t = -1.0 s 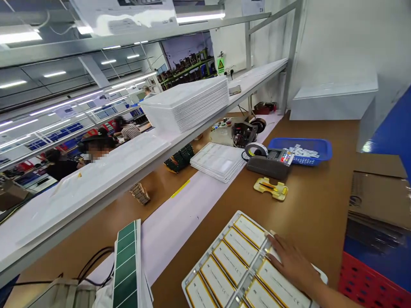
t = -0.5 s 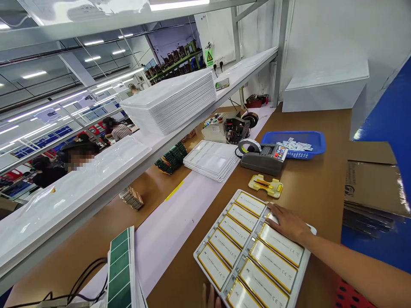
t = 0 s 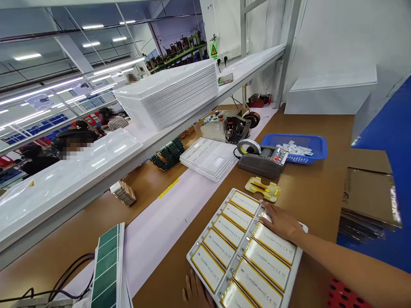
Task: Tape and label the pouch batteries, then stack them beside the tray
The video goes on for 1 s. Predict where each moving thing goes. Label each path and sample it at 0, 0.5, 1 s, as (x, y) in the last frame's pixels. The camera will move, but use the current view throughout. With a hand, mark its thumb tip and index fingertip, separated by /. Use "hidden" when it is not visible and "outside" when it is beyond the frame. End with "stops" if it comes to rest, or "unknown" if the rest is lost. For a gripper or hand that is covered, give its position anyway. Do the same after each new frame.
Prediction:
left hand: (208, 288)/(204, 267) (207, 280)/(200, 265) (208, 278)/(201, 264)

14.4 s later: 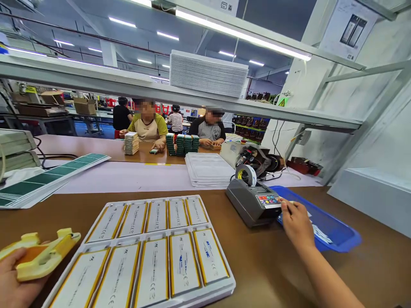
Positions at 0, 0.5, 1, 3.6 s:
yellow plastic jig: hidden hidden (26, 263) (17, 261)
small white and blue label: hidden (276, 218) (203, 238) (150, 283)
thin black tweezers: (289, 208) (287, 215) (221, 234) (268, 220)
right hand: (282, 203)/(278, 199) (277, 210)/(277, 202) (211, 235)/(204, 219) (253, 216)/(256, 202)

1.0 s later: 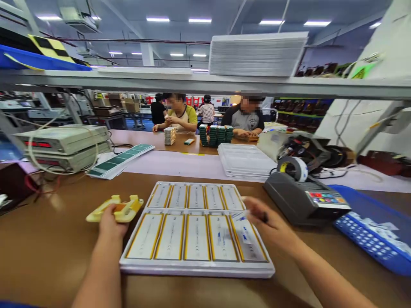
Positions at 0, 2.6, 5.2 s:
small white and blue label: (240, 217) (193, 239) (193, 239)
small white and blue label: hidden (292, 202) (163, 242)
thin black tweezers: (260, 216) (320, 213) hidden
right hand: (250, 216)/(242, 201) (299, 207)/(305, 193) (153, 244)/(140, 229)

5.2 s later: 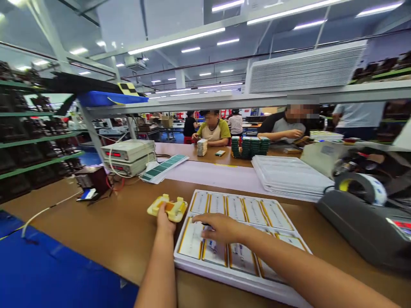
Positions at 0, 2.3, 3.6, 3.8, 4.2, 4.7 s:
white tray of pouch batteries: (238, 235) (238, 235) (238, 235) (238, 235) (238, 235) (237, 225)
white tray of pouch batteries: (231, 281) (231, 281) (231, 281) (230, 280) (229, 276) (227, 271)
yellow plastic jig: (168, 207) (163, 204) (165, 204) (173, 206) (179, 209) (179, 209)
small white and blue label: hidden (405, 228) (310, 221) (315, 217) (317, 220) (325, 221)
thin black tweezers: hidden outside (332, 226) (336, 224) (339, 227) (348, 226)
left hand: (168, 203)/(172, 202) (166, 201)/(166, 198) (171, 206)/(163, 205) (169, 202)/(154, 203) (334, 305)/(318, 269) (331, 300)/(318, 269)
right hand: (206, 238)/(193, 223) (410, 236)/outside (318, 223)/(309, 209) (327, 222)/(314, 205) (327, 223)/(314, 207) (336, 223)/(322, 208)

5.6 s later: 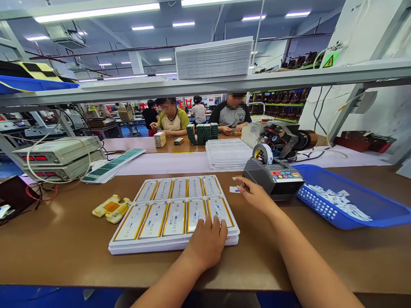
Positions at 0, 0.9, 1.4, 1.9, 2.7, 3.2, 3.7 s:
white tray of pouch batteries: (170, 248) (173, 245) (173, 245) (173, 245) (183, 249) (182, 246) (189, 239)
small white and blue label: (235, 189) (220, 222) hidden hidden hidden hidden hidden
thin black tweezers: (245, 187) (220, 211) hidden hidden (224, 194) (220, 192) (224, 188)
left hand: (225, 236)/(225, 222) (209, 200)/(210, 205) (210, 202)/(211, 207) (213, 208)/(215, 214) (124, 223)/(119, 220) (118, 228)/(120, 224) (124, 230)/(123, 226)
right hand: (239, 187)/(233, 179) (220, 216)/(210, 218) unknown

